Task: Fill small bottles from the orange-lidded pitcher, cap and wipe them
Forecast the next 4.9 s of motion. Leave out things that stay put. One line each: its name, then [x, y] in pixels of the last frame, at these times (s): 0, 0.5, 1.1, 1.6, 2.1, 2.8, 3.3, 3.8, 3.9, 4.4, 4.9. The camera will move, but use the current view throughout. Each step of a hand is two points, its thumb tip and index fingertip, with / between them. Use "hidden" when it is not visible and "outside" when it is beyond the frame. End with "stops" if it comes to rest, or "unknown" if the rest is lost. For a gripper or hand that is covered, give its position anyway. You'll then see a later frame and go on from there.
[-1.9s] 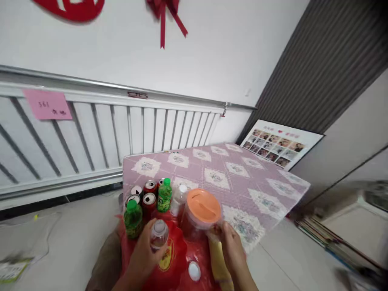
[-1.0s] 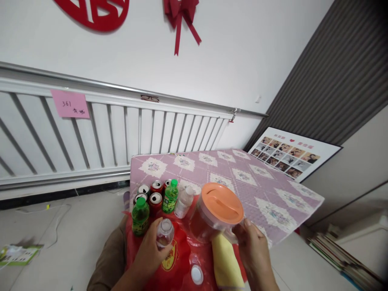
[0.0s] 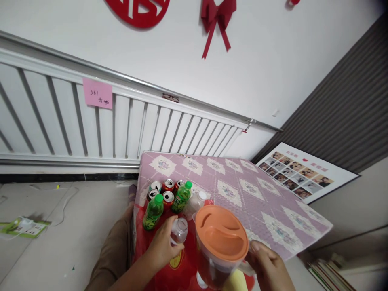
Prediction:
orange-lidded pitcher: [220, 247] [217, 243] [215, 244] [213, 245] [212, 244] [214, 245] [214, 244] [216, 245] [216, 246] [218, 245] [219, 244]
right hand: [249, 239]/[256, 262] [243, 233]/[249, 254] [238, 231]/[248, 252] [235, 230]/[248, 252] [232, 229]/[243, 251] [233, 228]/[240, 251] [233, 227]/[241, 251] [235, 227]/[242, 250] [235, 228]/[244, 250] [237, 226]/[254, 249] [238, 226]/[245, 248]

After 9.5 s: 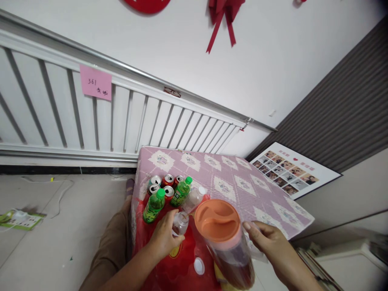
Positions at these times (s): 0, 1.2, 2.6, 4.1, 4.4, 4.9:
right hand: [242, 221]/[243, 238] [240, 220]/[246, 239] [239, 220]/[247, 240] [234, 220]/[242, 239] stops

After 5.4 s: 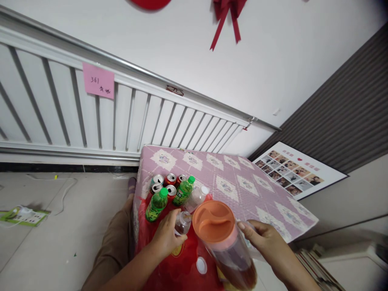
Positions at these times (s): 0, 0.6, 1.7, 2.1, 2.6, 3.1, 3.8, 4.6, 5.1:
orange-lidded pitcher: [223, 241] [221, 240] [217, 240] [220, 239] [238, 230] [227, 221] stops
white bottle cap: [202, 265] [202, 265] [202, 265] [202, 265] [202, 265] [202, 265] [202, 265] [202, 270] [202, 237]
right hand: [236, 220]/[245, 239] [234, 219]/[242, 237] [234, 222]/[244, 242] [241, 227]/[251, 248] [266, 237]/[267, 258] [248, 232]/[245, 245] [249, 253]/[248, 249] [201, 270]/[198, 257] [198, 241]/[197, 226]

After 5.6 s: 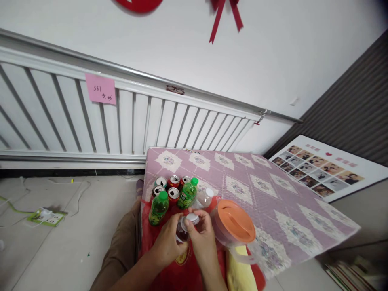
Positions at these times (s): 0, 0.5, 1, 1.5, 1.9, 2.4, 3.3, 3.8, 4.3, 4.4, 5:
right hand: [188, 219]/[192, 214] [187, 226]/[188, 214] [186, 228]/[182, 212] [184, 227]/[185, 213] [185, 227]/[183, 213] [186, 229]/[186, 214] [195, 231]/[184, 220] [192, 229]/[182, 225] [186, 224]/[182, 226] [187, 228]/[182, 226] [185, 231]/[183, 218]

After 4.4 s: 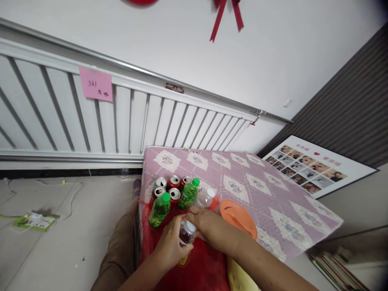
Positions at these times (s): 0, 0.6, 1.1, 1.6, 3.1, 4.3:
white bottle cap: [190, 226] [190, 226] [188, 225] [188, 225] [182, 223] [182, 223]
folded yellow cloth: [239, 278] [239, 278] [239, 278] [239, 278] [255, 288] outside
left hand: [187, 244]/[186, 219] [186, 244]/[186, 217] [186, 244]/[185, 217] [185, 244]/[183, 217] [186, 243]/[181, 219] [186, 243]/[179, 217]
right hand: [192, 231]/[186, 229] [189, 234]/[186, 220] [190, 235]/[187, 224] [185, 230]/[191, 223] [253, 270]/[251, 262] outside

